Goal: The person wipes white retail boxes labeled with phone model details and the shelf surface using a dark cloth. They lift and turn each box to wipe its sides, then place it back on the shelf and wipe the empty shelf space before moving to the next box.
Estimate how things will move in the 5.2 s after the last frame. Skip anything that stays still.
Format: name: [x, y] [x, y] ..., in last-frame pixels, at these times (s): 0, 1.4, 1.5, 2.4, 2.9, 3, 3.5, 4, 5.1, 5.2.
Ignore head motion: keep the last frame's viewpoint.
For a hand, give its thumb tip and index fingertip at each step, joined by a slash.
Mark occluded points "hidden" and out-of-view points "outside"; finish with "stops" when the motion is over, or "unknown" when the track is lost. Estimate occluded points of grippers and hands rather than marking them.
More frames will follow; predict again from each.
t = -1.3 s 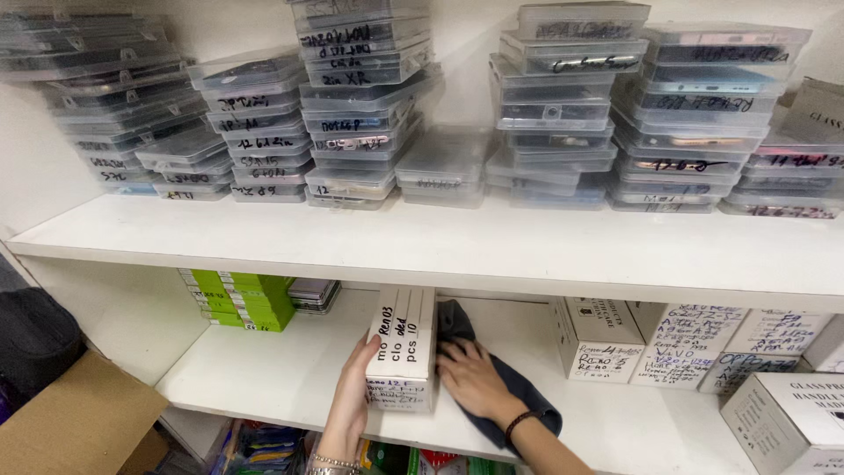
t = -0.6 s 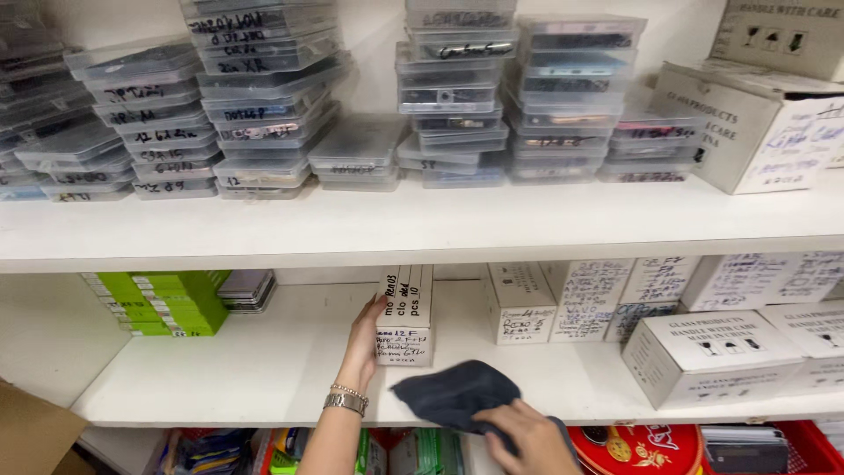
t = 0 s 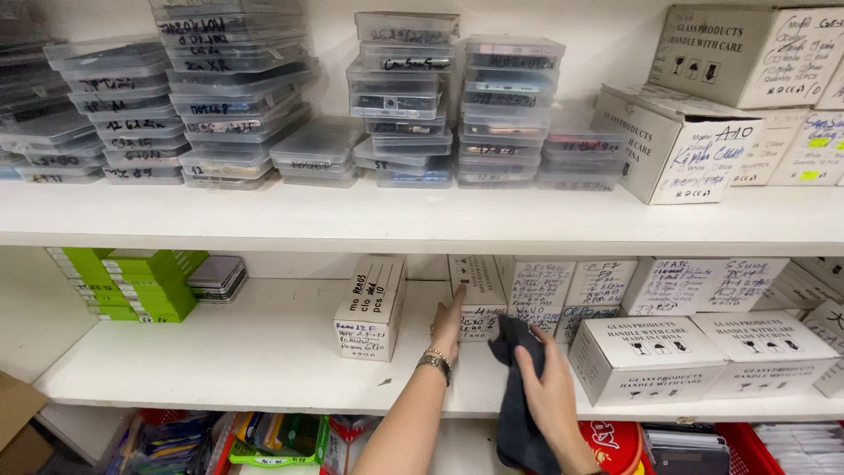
dark grey cloth: [522, 396] [471, 362] [454, 357] [522, 396] [477, 427] [470, 431] [504, 407] [516, 424] [399, 385] [400, 383]
white box labeled Reno 4, Reno 5: [477, 298] [445, 345] [435, 352] [452, 393] [434, 355] [429, 346] [448, 335] [462, 368] [299, 327] [299, 327]
left hand: [468, 280]/[441, 296] [424, 347]/[425, 335] [424, 343]/[422, 335] [468, 408]/[447, 324] [415, 348]/[384, 315] [414, 341]/[385, 313] [423, 335]/[396, 332] [427, 350]/[450, 350] [369, 313]/[340, 285] [376, 313]/[353, 287]
right hand: [521, 354]/[535, 334] [449, 328]/[460, 303] [443, 337]/[444, 310] [478, 317]/[479, 321] [486, 348]/[455, 349] [485, 357]/[461, 355] [527, 362]/[516, 354] [530, 374]/[505, 370] [390, 314]/[401, 321] [398, 318]/[398, 322]

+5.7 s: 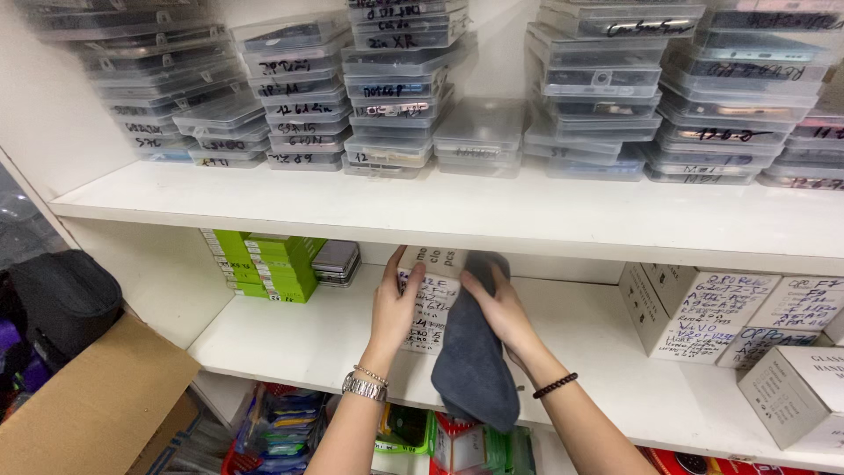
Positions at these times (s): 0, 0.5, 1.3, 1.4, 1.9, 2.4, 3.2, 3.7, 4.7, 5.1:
dark grey cloth: [472, 350] [509, 355] [534, 349] [539, 364] [687, 424] [720, 468] [660, 411] [642, 441] [648, 434] [620, 397]
white box with dense blue handwriting: [705, 293] [705, 293] [705, 293] [705, 293] [714, 295] [689, 298] [603, 395] [607, 399] [579, 387] [496, 357]
left hand: [417, 264]/[402, 251] [400, 286]/[361, 265] [506, 335]/[471, 311] [499, 337]/[464, 311] [681, 254]/[650, 255] [656, 255]/[649, 258] [617, 435]/[583, 373] [620, 425]/[574, 382] [523, 396]/[551, 391] [469, 374]/[469, 373]
right hand: [466, 277]/[484, 266] [503, 304]/[516, 274] [466, 327]/[462, 306] [479, 350]/[470, 327] [680, 455]/[674, 424] [732, 446]/[723, 428] [634, 370]/[638, 331] [662, 358]/[635, 352] [634, 354]/[585, 341] [589, 366]/[595, 335]

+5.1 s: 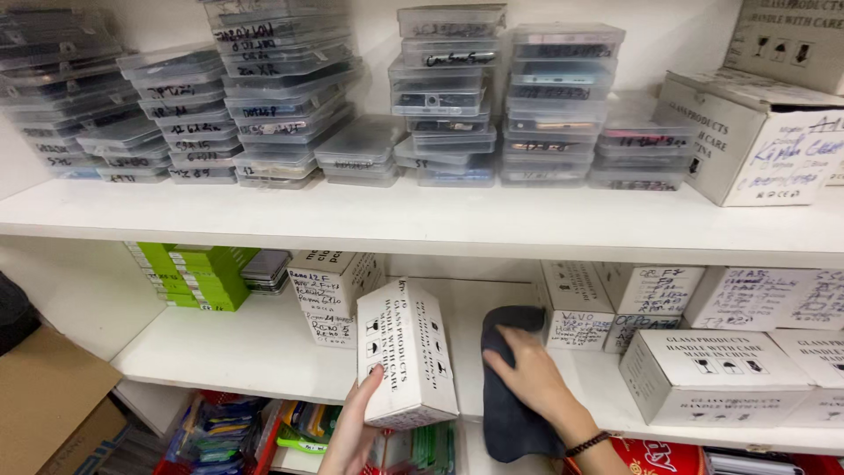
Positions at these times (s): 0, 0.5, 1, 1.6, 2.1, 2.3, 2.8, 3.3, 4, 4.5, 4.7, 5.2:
dark grey cloth: [514, 385] [491, 345] [518, 376] [570, 411] [578, 397] [580, 411] [561, 414] [559, 404] [548, 362] [549, 397] [531, 411] [527, 384]
white box with dense blue handwriting: [404, 354] [419, 334] [426, 306] [412, 308] stops
white box labeled Vivo: [575, 306] [575, 306] [575, 306] [575, 306] [584, 301] [576, 303] [539, 308] [511, 340] [509, 357] [520, 352] [513, 340] [516, 349]
left hand: [372, 369]/[383, 370] [396, 338]/[394, 334] [418, 291]/[402, 282] [530, 298]/[506, 283] [586, 278]/[552, 270] [568, 278]/[558, 265] [529, 304]/[512, 286] [524, 398]/[475, 335] [528, 413]/[502, 351] [509, 379]/[504, 353] [508, 381]/[507, 355] [511, 395]/[500, 365]
right hand: [486, 357]/[497, 329] [459, 308]/[467, 287] [526, 411]/[521, 385] [576, 422]/[583, 401] [570, 401]/[576, 376] [582, 396]/[584, 376] [555, 368]/[574, 332] [522, 360]/[515, 330] [543, 295]/[555, 284] [568, 329]/[561, 323] [532, 386]/[551, 358] [486, 362]/[483, 350]

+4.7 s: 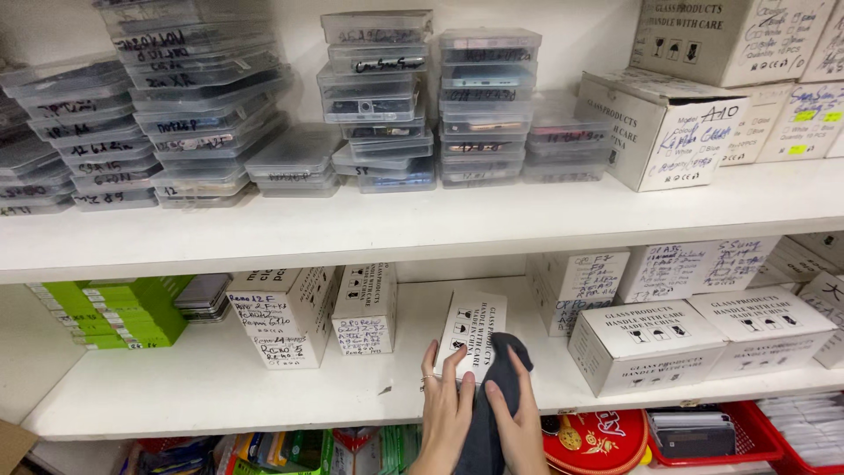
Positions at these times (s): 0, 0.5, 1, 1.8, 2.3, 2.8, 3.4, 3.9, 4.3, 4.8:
dark grey cloth: [493, 402] [488, 377] [508, 356] [507, 393] [427, 370] [502, 395] [550, 386] [549, 383] [552, 398] [496, 377]
white box labeled Vivo: [471, 336] [474, 345] [478, 354] [467, 329] [345, 292] stops
white box labeled F7, F9: [587, 276] [587, 276] [587, 276] [587, 276] [587, 276] [587, 276] [582, 274] [578, 272] [521, 299] [468, 357]
left hand: [470, 377]/[466, 352] [473, 390]/[460, 363] [475, 387]/[464, 360] [494, 383]/[446, 343] [374, 291]/[329, 264] [502, 309]/[484, 274] [570, 227]/[562, 244] [572, 223]/[585, 251] [501, 279]/[503, 284] [475, 399]/[413, 346]
right hand: [492, 379]/[508, 348] [447, 362]/[443, 350] [499, 291]/[507, 280] [524, 367]/[509, 354] [448, 311]/[445, 306] [457, 392]/[462, 359] [551, 425]/[551, 395] [551, 425]/[550, 394] [568, 406]/[570, 389] [458, 386]/[451, 356]

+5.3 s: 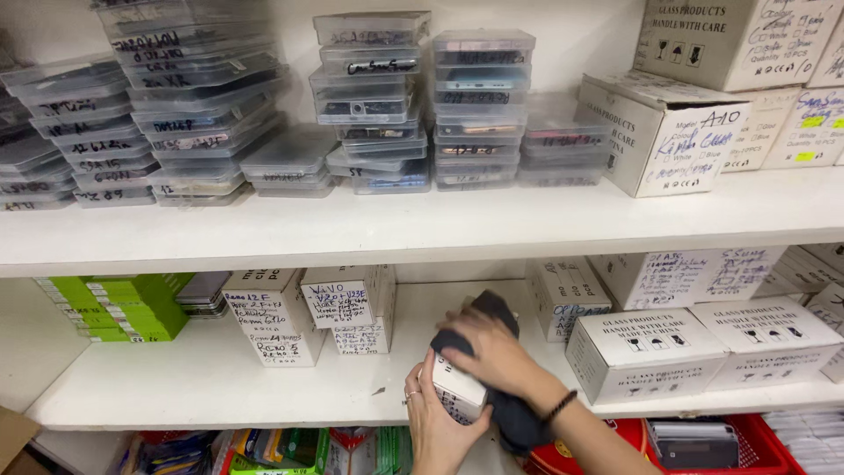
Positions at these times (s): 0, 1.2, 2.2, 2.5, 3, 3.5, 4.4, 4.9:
dark grey cloth: [498, 369] [542, 394] [490, 417] [528, 406] [513, 393] [544, 400] [528, 423] [505, 372]
white box labeled F7, F9: [462, 373] [470, 355] [443, 336] [428, 325] [412, 303] stops
white box labeled OPPO: [568, 296] [568, 296] [568, 296] [568, 296] [568, 296] [578, 295] [500, 323] [486, 357]
left hand: [486, 413]/[423, 347] [472, 390]/[440, 310] [460, 328]/[407, 291] [472, 373]/[458, 317] [455, 321]/[444, 283] [582, 270]/[542, 273] [484, 325]/[462, 305] [505, 395]/[431, 326]
right hand: [446, 354]/[445, 324] [569, 349]/[568, 334] [507, 371]/[495, 376] [547, 354]/[536, 357] [523, 338]/[527, 334] [558, 380]/[559, 372] [526, 385]/[521, 370] [460, 352]/[457, 324]

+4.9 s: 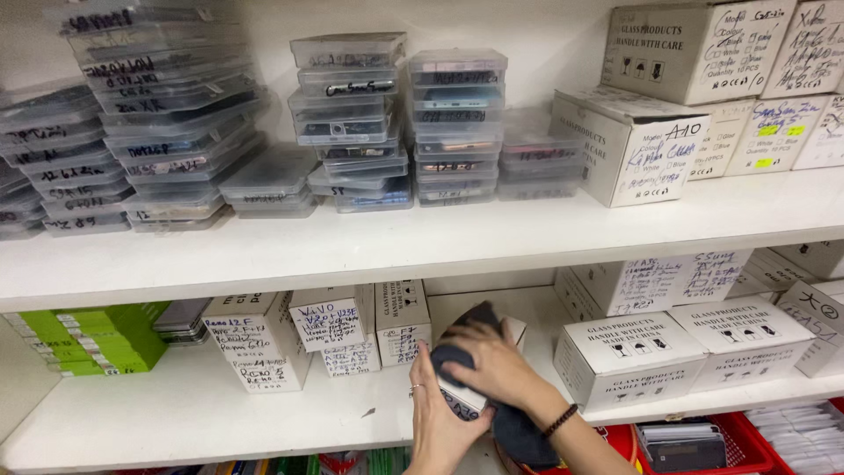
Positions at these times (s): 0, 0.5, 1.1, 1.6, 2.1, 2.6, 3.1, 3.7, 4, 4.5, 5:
dark grey cloth: [494, 383] [521, 359] [487, 409] [510, 391] [515, 401] [509, 423] [435, 364] [566, 440] [671, 458] [638, 424] [608, 411]
white box labeled OPPO: [475, 369] [471, 356] [467, 351] [480, 338] [481, 343] [479, 332] [402, 299] [395, 298] stops
white box printed Glass Products: [628, 360] [628, 360] [628, 360] [628, 360] [628, 360] [628, 360] [628, 360] [628, 360] [634, 360] [569, 366] [540, 377]
left hand: [496, 406]/[419, 340] [485, 408]/[453, 357] [475, 376]/[458, 348] [458, 350]/[479, 353] [462, 356]/[479, 353] [454, 357]/[443, 332] [412, 333]/[394, 292] [567, 392]/[515, 324] [624, 381]/[554, 309] [535, 363]/[476, 314] [554, 433]/[487, 351]
right hand: [450, 365]/[445, 336] [490, 290]/[503, 295] [506, 373]/[509, 360] [473, 422]/[488, 380] [483, 440]/[468, 388] [504, 383]/[524, 347] [425, 307]/[443, 283] [607, 406]/[616, 394] [704, 420]/[709, 406] [660, 365]/[645, 353] [593, 368]/[582, 347]

